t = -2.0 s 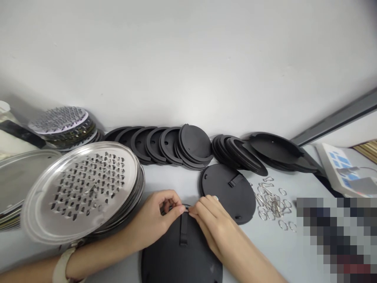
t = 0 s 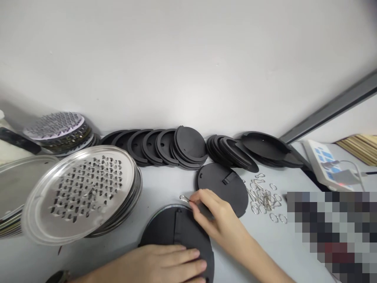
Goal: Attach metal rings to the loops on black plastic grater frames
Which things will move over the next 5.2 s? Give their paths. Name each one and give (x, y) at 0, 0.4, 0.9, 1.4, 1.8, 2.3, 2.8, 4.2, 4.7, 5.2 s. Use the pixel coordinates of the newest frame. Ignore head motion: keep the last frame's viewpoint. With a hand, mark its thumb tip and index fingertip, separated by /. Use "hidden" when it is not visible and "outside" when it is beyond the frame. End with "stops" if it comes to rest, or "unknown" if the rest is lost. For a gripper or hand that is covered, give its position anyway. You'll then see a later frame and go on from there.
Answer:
large round black grater frame: (176, 250) (159, 245) (157, 242) (159, 239) stops
metal ring with clasp: (186, 199) (182, 202) (179, 209) (174, 207) (175, 209) stops
left hand: outside/(205, 274) (165, 273)/outside (186, 276)/(177, 279) (184, 279)/(176, 275) (186, 275)/(178, 271) (184, 272)/(178, 268) (185, 272)/(177, 270) (183, 278)/(178, 274) (185, 271)/(178, 272) (186, 274)/(176, 274)
right hand: (195, 206)/(193, 211) (190, 205)/(190, 211) (185, 208)/(176, 207) (182, 212)/(168, 203) (185, 216)/(171, 205) (185, 219)/(171, 208) (185, 218)/(171, 205) (182, 220)/(170, 211) (180, 219)/(170, 212) (180, 217)/(170, 213)

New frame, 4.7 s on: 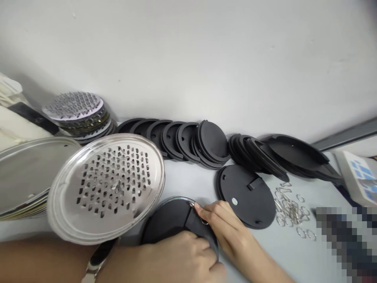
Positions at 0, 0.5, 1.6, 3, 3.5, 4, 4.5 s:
large round black grater frame: (180, 238) (179, 239) (179, 238) (177, 237) (176, 244) stops
small round grater with black frame: (246, 197) (246, 197) (246, 197) (246, 197) (246, 197) (245, 197) (253, 201)
metal ring with clasp: (198, 211) (199, 214) (199, 213) (219, 191) (223, 251) (219, 249) (219, 251)
left hand: (208, 277)/(201, 278) (208, 280)/(200, 280) (211, 279)/(201, 276) (205, 279)/(198, 276) (216, 258)/(210, 251) (214, 255)/(206, 262) (213, 257)/(206, 262)
right hand: (206, 223)/(193, 214) (207, 221)/(194, 215) (209, 225)/(198, 222) (227, 200)/(218, 182) (224, 243)/(229, 243) (232, 213)/(241, 189) (252, 222)/(253, 201)

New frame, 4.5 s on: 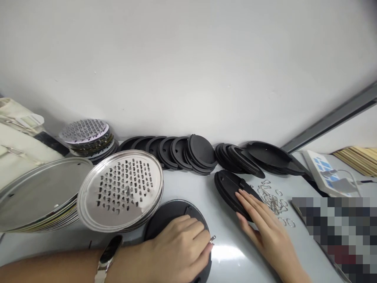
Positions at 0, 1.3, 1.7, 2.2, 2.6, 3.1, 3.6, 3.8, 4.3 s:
small round grater with black frame: (237, 197) (234, 206) (233, 207) (233, 203) (230, 204) stops
metal ring with clasp: (213, 239) (213, 241) (213, 241) (213, 240) (212, 240) (213, 240) (213, 240) (213, 233) (207, 231)
left hand: (208, 244)/(203, 250) (205, 247)/(202, 255) (206, 245)/(202, 255) (206, 246)/(204, 253) (205, 246)/(203, 252) (204, 247)/(203, 252) (207, 246)/(204, 254) (205, 236)/(201, 247) (197, 240)/(196, 250)
right hand: (239, 215)/(235, 195) (259, 194)/(250, 189) (250, 194)/(248, 190) (248, 191)/(246, 189) (250, 190)/(244, 189) (261, 190)/(255, 189) (252, 192)/(246, 191) (260, 194)/(254, 191) (216, 228)/(215, 236)

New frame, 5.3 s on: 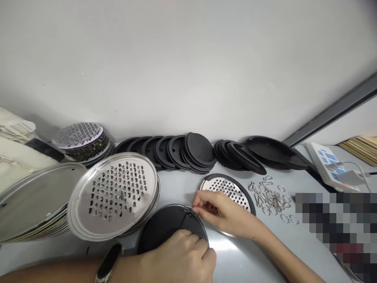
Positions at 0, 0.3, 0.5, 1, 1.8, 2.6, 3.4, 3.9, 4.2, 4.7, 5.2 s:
left hand: (206, 264)/(200, 269) (208, 266)/(200, 267) (205, 266)/(199, 267) (205, 264)/(199, 267) (211, 259)/(204, 258) (213, 262)/(205, 258) (209, 259)/(204, 253) (213, 257)/(206, 253) (210, 259)/(206, 253) (207, 255)/(205, 252) (208, 254)/(202, 252)
right hand: (195, 209)/(198, 214) (196, 216)/(198, 220) (195, 214)/(201, 223) (195, 212)/(200, 223) (197, 216)/(200, 225) (196, 217)/(200, 226) (194, 210)/(199, 219) (196, 215)/(200, 225) (205, 218)/(201, 228) (202, 219)/(200, 229) (205, 219)/(202, 230)

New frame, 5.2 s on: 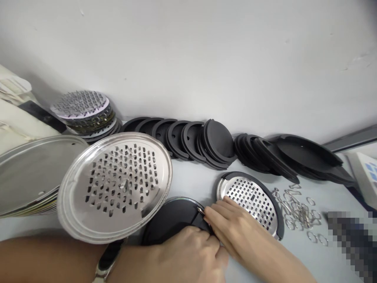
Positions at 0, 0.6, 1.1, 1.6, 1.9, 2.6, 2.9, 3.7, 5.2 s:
large round black grater frame: (182, 239) (182, 239) (182, 242) (181, 256) (182, 262) (181, 266) (182, 265) stops
metal ring with clasp: (201, 211) (201, 211) (202, 210) (205, 214) stops
left hand: (221, 265)/(213, 262) (218, 267)/(211, 266) (214, 274)/(208, 282) (194, 214)/(208, 218) (197, 211)/(210, 221) (197, 206)/(205, 217) (198, 208)/(205, 218) (200, 211)/(206, 218) (195, 212)/(205, 224)
right hand: (218, 222)/(214, 234) (218, 221)/(213, 231) (216, 216)/(214, 230) (214, 216)/(214, 227) (212, 224)/(209, 215) (210, 239)/(208, 215) (212, 241)/(209, 218) (213, 244)/(209, 220) (210, 247)/(208, 221)

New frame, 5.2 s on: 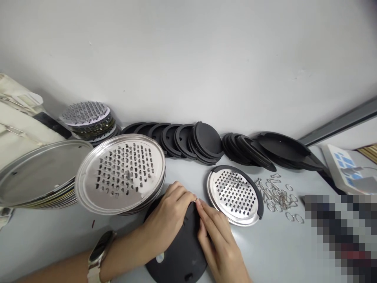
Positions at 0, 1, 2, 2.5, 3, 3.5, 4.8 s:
left hand: (187, 199)/(196, 208) (185, 203)/(192, 215) (186, 204)/(195, 215) (187, 205)/(195, 216) (190, 199)/(198, 207) stops

